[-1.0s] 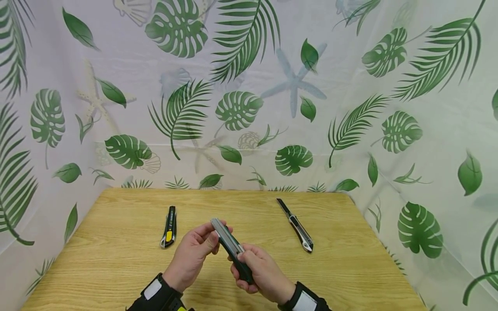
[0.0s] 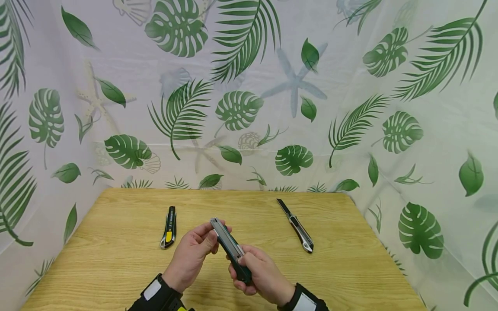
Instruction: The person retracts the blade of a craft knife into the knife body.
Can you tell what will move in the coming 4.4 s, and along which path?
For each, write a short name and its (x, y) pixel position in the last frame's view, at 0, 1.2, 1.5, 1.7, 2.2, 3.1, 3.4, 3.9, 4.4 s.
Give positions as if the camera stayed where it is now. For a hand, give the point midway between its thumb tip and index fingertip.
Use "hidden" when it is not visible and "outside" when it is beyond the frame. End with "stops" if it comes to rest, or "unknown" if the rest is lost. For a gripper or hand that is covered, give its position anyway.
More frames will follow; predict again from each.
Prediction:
grey and teal craft knife: (232, 250) (224, 216) (226, 217) (230, 218) (225, 219) stops
silver and black craft knife: (299, 230) (299, 230) (299, 230) (299, 230) (299, 230) (296, 227) (292, 226) (243, 255) (241, 268)
left hand: (231, 219) (233, 217) (235, 218) (239, 220) (234, 223) (228, 248) (235, 243) (242, 224) (243, 229)
right hand: (241, 250) (239, 259) (239, 263) (240, 264) (254, 251) (303, 227) (292, 224) (246, 242) (241, 250)

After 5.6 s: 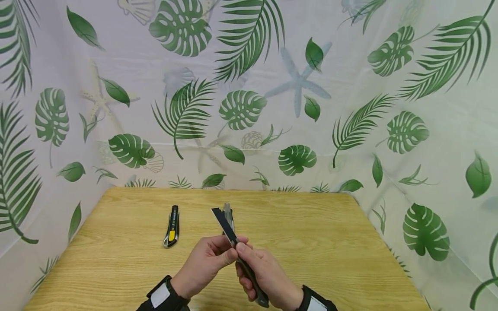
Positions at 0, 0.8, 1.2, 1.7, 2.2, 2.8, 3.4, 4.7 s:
left hand: (251, 236) (250, 234) (247, 232) (247, 231) (247, 232) (247, 231) (246, 231) (242, 228)

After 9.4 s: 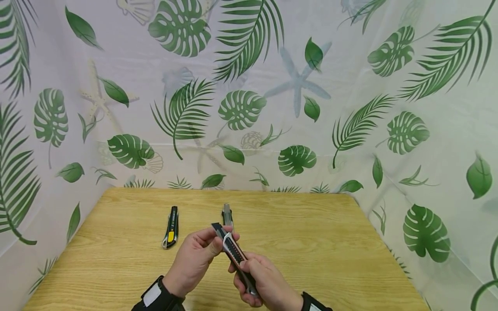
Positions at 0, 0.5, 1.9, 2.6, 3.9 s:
silver and black craft knife: (238, 261) (237, 259) (233, 255) (233, 255) (229, 256)

